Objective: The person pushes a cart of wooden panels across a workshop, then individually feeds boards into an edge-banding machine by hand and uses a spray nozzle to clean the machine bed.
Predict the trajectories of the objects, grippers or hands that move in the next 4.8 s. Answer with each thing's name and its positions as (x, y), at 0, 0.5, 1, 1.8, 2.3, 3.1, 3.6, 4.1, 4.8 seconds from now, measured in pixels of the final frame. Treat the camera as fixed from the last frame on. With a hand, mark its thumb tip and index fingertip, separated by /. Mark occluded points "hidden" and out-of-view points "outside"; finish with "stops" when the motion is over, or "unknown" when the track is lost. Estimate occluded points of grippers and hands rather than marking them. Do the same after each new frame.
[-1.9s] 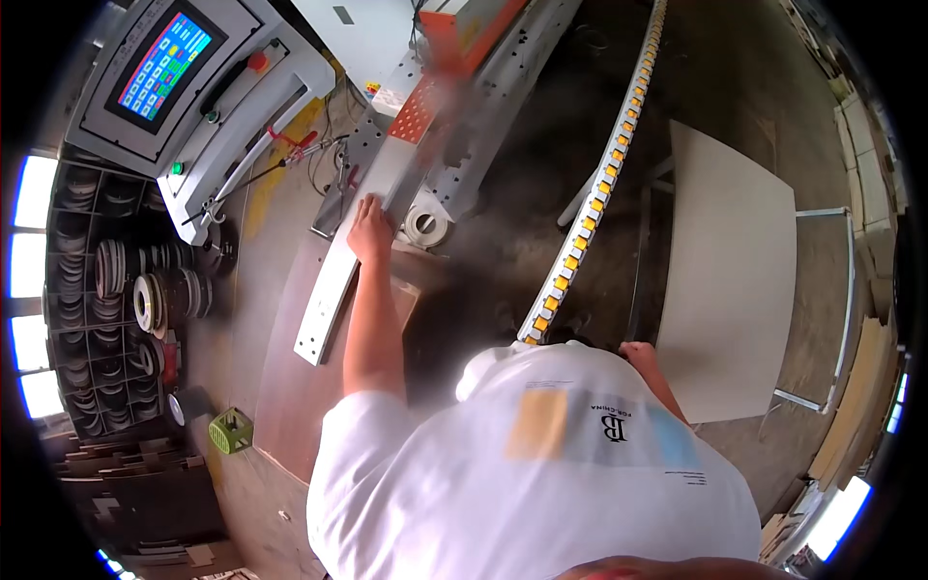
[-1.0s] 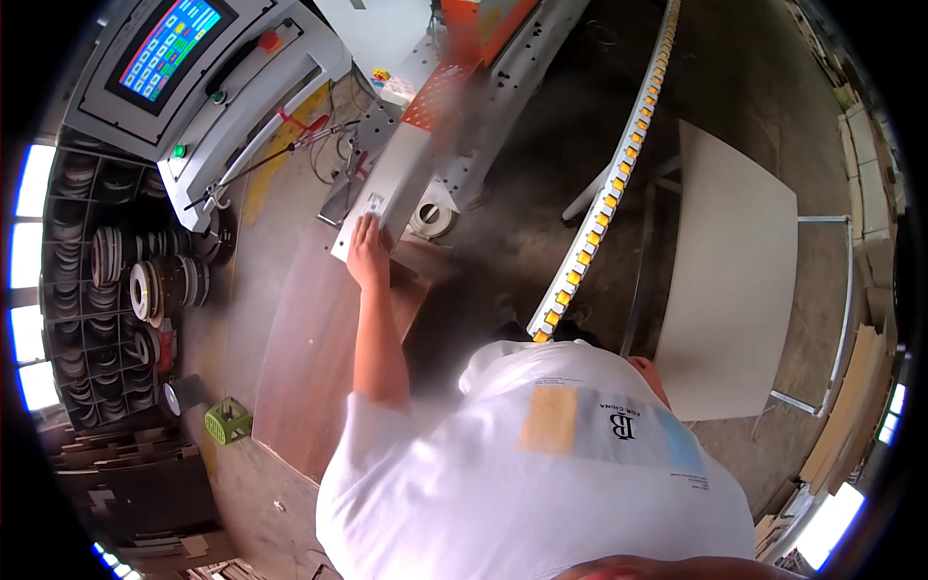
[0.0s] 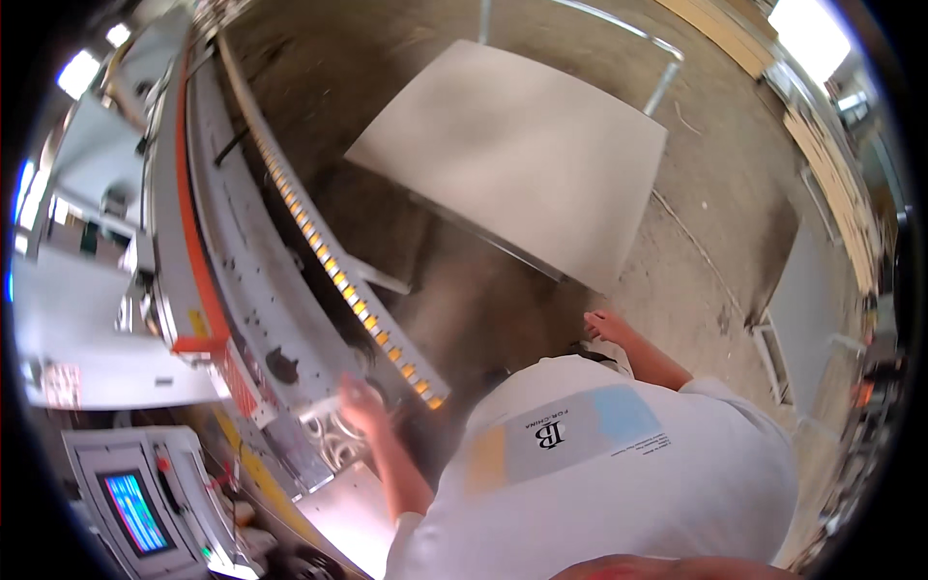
metal-handled cart with a single pale sheet deck: (522, 157) (522, 157) (522, 157) (522, 157) (527, 132) (534, 111) (514, 95) (513, 72) (464, 30)
left hand: (356, 383)/(348, 374) (690, 289)/(695, 263) (634, 293)/(625, 296) (672, 139)/(669, 143) (662, 59)/(652, 62) (638, 33)/(636, 38) (596, 17)/(595, 21) (569, 4)/(570, 6) outside
right hand: (585, 314)/(586, 325) (675, 259)/(639, 258) (728, 272)/(717, 275) (723, 238)/(716, 242) (740, 176)/(739, 180) (698, 76)/(696, 84) (654, 35)/(651, 39) (630, 24)/(630, 27) outside

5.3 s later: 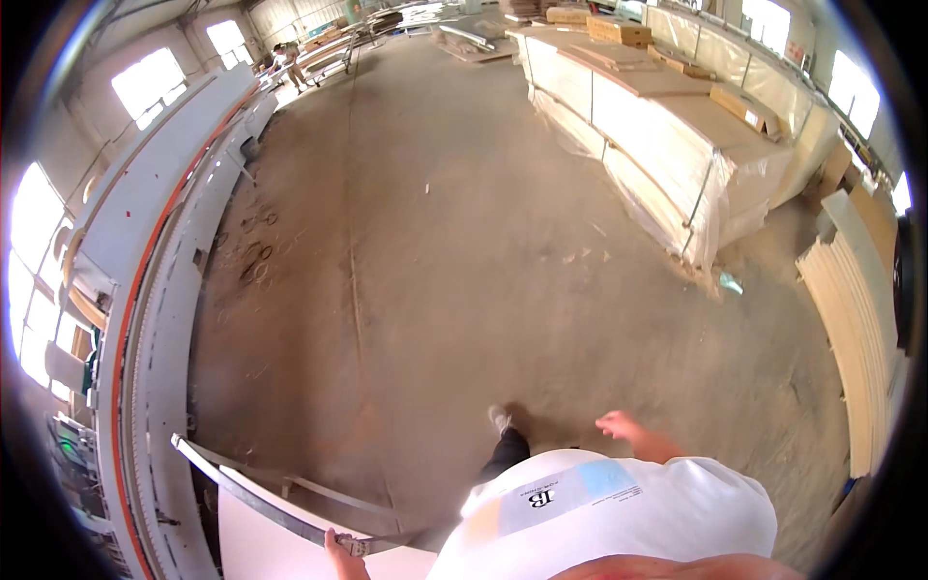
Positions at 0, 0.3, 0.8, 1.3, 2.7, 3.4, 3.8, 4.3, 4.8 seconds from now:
metal-handled cart with a single pale sheet deck: (290, 536) (280, 482) (271, 379) (289, 289) (334, 131) (343, 104) (348, 92) (358, 75) (365, 68)
left hand: (325, 529)/(336, 535) (323, 454)/(333, 457) (300, 323)/(307, 325) (313, 235)/(319, 238) (349, 109)/(353, 112) (356, 81)/(358, 85) (362, 70)/(363, 74) (370, 62)/(373, 63) (375, 55)/(375, 58)
right hand: (595, 422)/(598, 425) (584, 396)/(583, 392) (525, 279)/(515, 275) (496, 191)/(502, 197) (457, 108)/(460, 112) (442, 89)/(445, 93) (440, 82)/(441, 85) (450, 67)/(452, 70) (446, 63)/(448, 65)

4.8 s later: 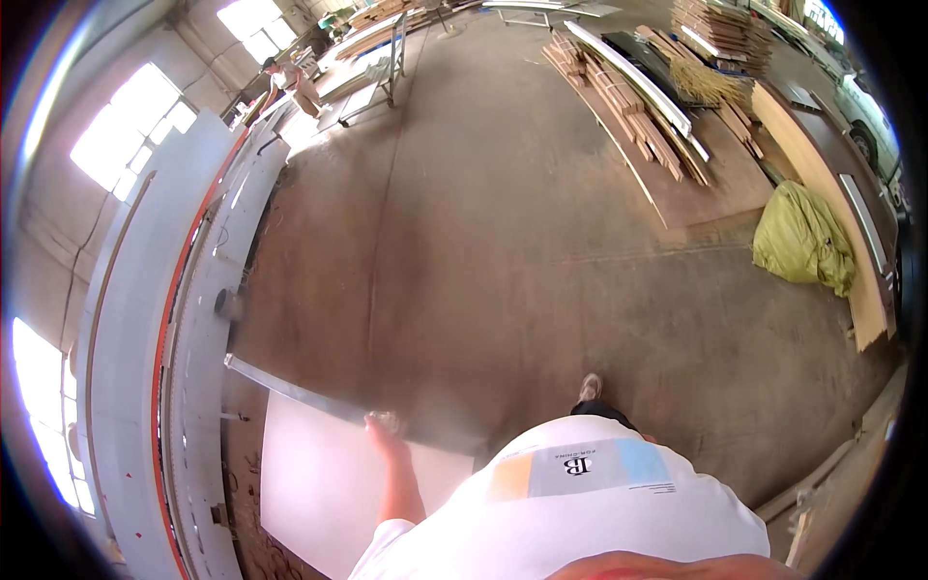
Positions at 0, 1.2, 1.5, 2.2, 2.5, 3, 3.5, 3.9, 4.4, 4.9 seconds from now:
metal-handled cart with a single pale sheet deck: (348, 478) (399, 196) (406, 163) (398, 143) (398, 121) (407, 96) (396, 78) (400, 63) (411, 45) (408, 40)
left hand: (368, 417)/(376, 412) (418, 167)/(425, 169) (418, 139)/(423, 143) (406, 128)/(399, 139) (413, 118)/(407, 125) (442, 96)/(438, 101) (407, 78)/(406, 82) (413, 62)/(413, 65) (430, 43)/(427, 47) (402, 43)/(393, 47)
right hand: (626, 436)/(627, 441) (617, 193)/(621, 201) (605, 131)/(606, 133) (579, 91)/(579, 94) (561, 82)/(562, 84) (517, 52)/(518, 55) (508, 48)/(509, 50) (492, 44)/(494, 46) (478, 33)/(481, 34) (466, 24)/(467, 26)

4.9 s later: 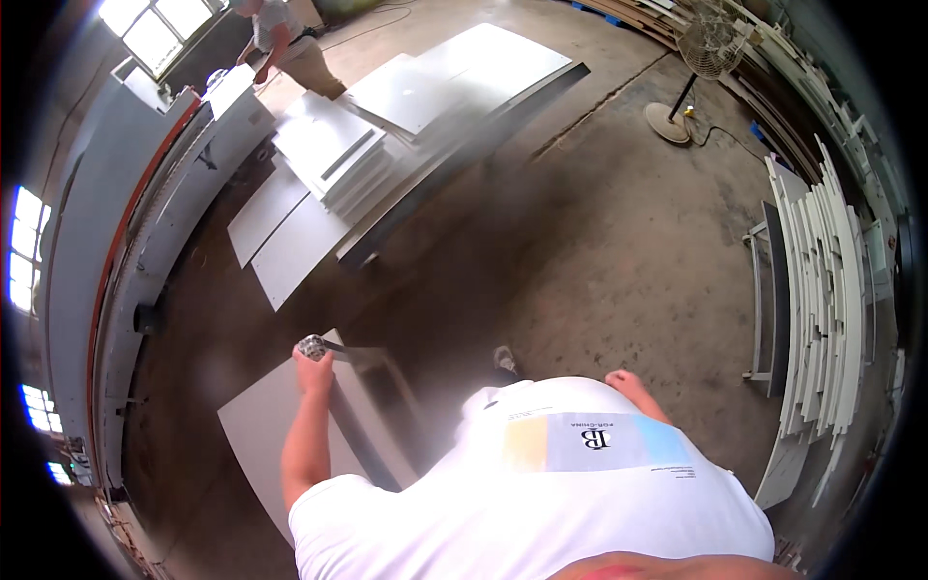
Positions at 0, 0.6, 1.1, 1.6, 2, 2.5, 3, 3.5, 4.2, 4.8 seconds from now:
metal-handled cart with a single pale sheet deck: (307, 428) (416, 371) (494, 306) (573, 267) (640, 285) (668, 304) (674, 316) (668, 344) (679, 336) (679, 336)
left hand: (330, 353)/(301, 347) (463, 302)/(428, 296) (546, 232)/(526, 246) (615, 194)/(602, 205) (688, 223)/(693, 228) (759, 236)/(764, 247) (774, 215)/(786, 223) (777, 198)/(797, 214) (650, 286)/(650, 289) (488, 124)/(496, 132)
right hand: (608, 379)/(606, 379) (642, 281)/(645, 286) (625, 146)/(624, 149) (558, 99)/(532, 89) (553, 106)/(530, 103) (549, 108)/(537, 105) (548, 107)/(535, 106) (547, 104)/(532, 101) (553, 102)/(544, 105) (532, 104)/(522, 112)

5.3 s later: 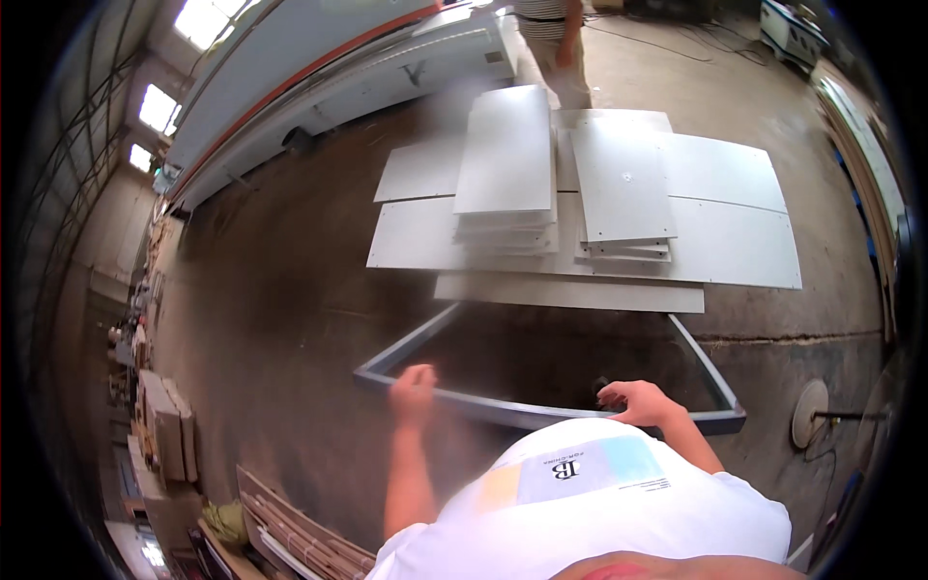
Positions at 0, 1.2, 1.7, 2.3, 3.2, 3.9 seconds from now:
left hand: (428, 371)/(429, 368) (411, 369)/(408, 378) (401, 350)/(395, 361) (406, 328)/(398, 332) (407, 333)/(401, 332) (411, 334)/(404, 332)
right hand: (604, 422)/(605, 396) (656, 360)/(660, 374) (625, 362)/(631, 369) (595, 370)/(607, 373) (582, 378)/(594, 378) (692, 376)/(699, 380)

